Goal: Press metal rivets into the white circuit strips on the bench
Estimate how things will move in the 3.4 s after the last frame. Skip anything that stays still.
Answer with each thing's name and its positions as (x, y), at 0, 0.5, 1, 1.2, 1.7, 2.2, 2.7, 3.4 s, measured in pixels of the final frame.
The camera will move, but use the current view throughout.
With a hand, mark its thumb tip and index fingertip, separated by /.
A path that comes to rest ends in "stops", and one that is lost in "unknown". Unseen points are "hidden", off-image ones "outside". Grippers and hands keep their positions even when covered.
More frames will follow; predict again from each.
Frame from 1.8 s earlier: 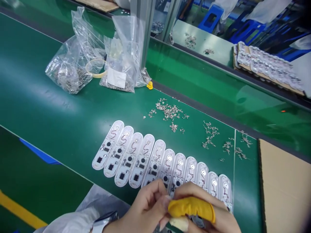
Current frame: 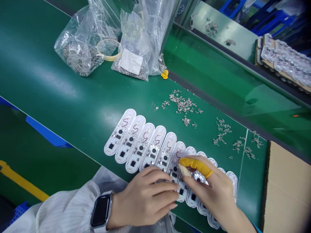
small metal rivet: (179, 164) (183, 159) (178, 169) (189, 185) (191, 191) (187, 181) (194, 217) (175, 163)
left hand: (176, 198)/(179, 196) (175, 195)/(180, 195) (173, 192)/(182, 190) (182, 180)/(186, 201) (197, 183)/(189, 201) (187, 185)/(185, 197) (198, 210)/(184, 221) (175, 194)/(178, 188)
right hand: (183, 165)/(181, 164) (188, 162)/(185, 160) (183, 171)/(181, 169) (189, 185)/(192, 186) (189, 190)/(196, 192) (189, 186)/(185, 181) (198, 224)/(196, 223) (179, 161)/(174, 164)

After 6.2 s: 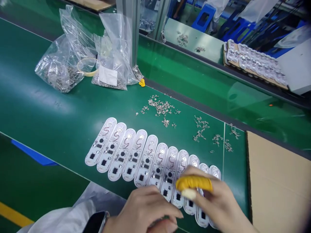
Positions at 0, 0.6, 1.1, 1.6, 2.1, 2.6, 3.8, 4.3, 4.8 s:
small metal rivet: (179, 190) (168, 168) hidden hidden hidden hidden hidden hidden hidden
small metal rivet: hidden hidden hidden hidden (211, 152) (215, 190) outside (185, 174) (182, 171)
left hand: (179, 220)/(180, 224) (171, 202)/(176, 198) (178, 225)/(179, 200) (179, 217)/(182, 203) (182, 226)/(181, 203) (189, 223)/(197, 214) outside unknown
right hand: (179, 191)/(177, 194) (171, 165)/(167, 169) (204, 150)/(202, 143) (231, 132)/(233, 130) (219, 156)/(213, 154) (218, 186)/(213, 187) outside (189, 175)/(183, 175) (192, 173)/(182, 175)

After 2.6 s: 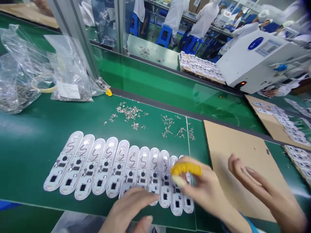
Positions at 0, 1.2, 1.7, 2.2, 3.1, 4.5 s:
small metal rivet: (172, 175) (172, 213) (154, 169) (152, 167) (152, 167) hidden
left hand: (150, 212)/(160, 202) (148, 224)/outside unknown
right hand: (173, 171)/(171, 173) (173, 210)/(170, 209) (157, 169)/(152, 171) (160, 167)/(152, 171) (159, 167)/(151, 169) (177, 230)/(175, 229)

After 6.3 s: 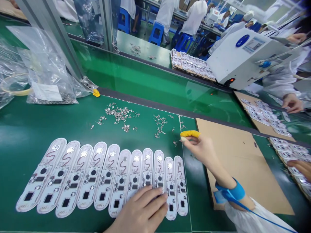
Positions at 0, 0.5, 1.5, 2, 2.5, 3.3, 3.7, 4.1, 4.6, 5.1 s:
small metal rivet: hidden (174, 129) outside (175, 193) (169, 180) (166, 180) hidden hidden hidden hidden
small metal rivet: hidden hidden hidden hidden hidden hidden (171, 140) (175, 167) (184, 231) outside
left hand: outside/(170, 206) outside/(169, 207) (166, 219)/outside outside (176, 222)/(180, 212) (176, 219)/(180, 210) (176, 222)/(180, 213) (175, 208)/(176, 189) outside outside
right hand: (183, 138)/(180, 136) (177, 129)/(173, 127) outside/(161, 224) (177, 197)/(176, 200) (170, 177)/(169, 183) (170, 175)/(167, 181) (169, 138)/(176, 141) (171, 168)/(177, 172) unknown

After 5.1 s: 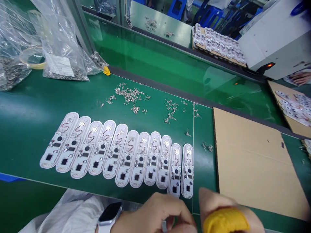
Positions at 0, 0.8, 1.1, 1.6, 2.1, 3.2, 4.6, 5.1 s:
white circuit strip: (153, 159) (153, 159) (153, 159) (153, 159) (153, 159) (153, 159) (153, 159) (151, 176)
white circuit strip: (164, 162) (164, 162) (164, 162) (164, 162) (164, 162) (164, 162) (167, 167) (166, 194)
white circuit strip: (175, 171) (175, 171) (175, 171) (175, 171) (175, 171) (175, 171) (178, 174) (180, 189)
white circuit strip: (187, 171) (187, 171) (187, 171) (187, 171) (187, 171) (187, 171) (193, 175) (194, 190)
small metal rivet: (204, 230) (189, 163) (188, 162) (188, 162) (189, 162) (187, 161) hidden hidden
left hand: (202, 232)/outside (187, 202)/(194, 194) (187, 204)/(195, 193) (187, 204)/(194, 194) (188, 204)/(195, 193) (187, 203)/(195, 193) (170, 202)/(174, 177) (157, 216)/(166, 206)
right hand: outside/(202, 228) (192, 163)/(187, 165) (191, 162)/(188, 166) (191, 162)/(187, 163) (191, 162)/(188, 165) (188, 160)/(189, 166) (171, 211)/(181, 183) (175, 214)/(183, 199)

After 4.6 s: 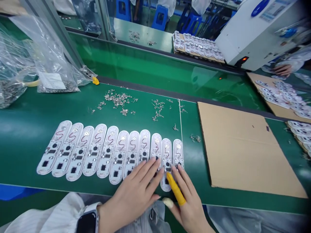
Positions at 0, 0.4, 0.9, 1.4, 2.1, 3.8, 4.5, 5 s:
white circuit strip: (54, 148) (54, 148) (54, 148) (54, 148) (54, 148) (54, 148) (54, 148) (52, 158)
white circuit strip: (68, 150) (68, 150) (68, 150) (68, 150) (68, 150) (68, 150) (68, 150) (61, 156)
white circuit strip: (95, 150) (95, 150) (95, 150) (95, 150) (95, 150) (94, 125) (136, 59) (98, 47)
white circuit strip: (108, 152) (108, 152) (108, 152) (108, 152) (108, 152) (106, 134) (142, 59) (94, 44)
white circuit strip: (119, 157) (119, 157) (119, 157) (119, 157) (119, 157) (136, 134) (151, 61) (106, 45)
white circuit strip: (132, 157) (132, 157) (132, 157) (132, 157) hidden (149, 127) (157, 59) (108, 41)
white circuit strip: (144, 154) (142, 170) (140, 187) (127, 120) (139, 64) (98, 37) stops
white circuit strip: (155, 159) (155, 182) (152, 209) (145, 130) (147, 66) (107, 43) stops
white circuit strip: (166, 164) (168, 177) (171, 198) (178, 110) (156, 67) (116, 41) stops
white circuit strip: (179, 164) (178, 174) (182, 191) (192, 111) (163, 71) (122, 62) stops
left hand: (162, 192)/(164, 168) (149, 206)/(159, 197) (140, 232)/(153, 227) (118, 150)/(140, 147) (147, 75)/(151, 72) (91, 170)/(108, 165) (144, 74)/(150, 70) (57, 144)/(73, 129)
right hand: (164, 201)/(170, 173) (169, 204)/(172, 187) outside/(179, 205) (199, 139)/(184, 124) (161, 74)/(158, 70) (156, 168)/(139, 154) (154, 77)/(151, 65) (108, 158)/(107, 145)

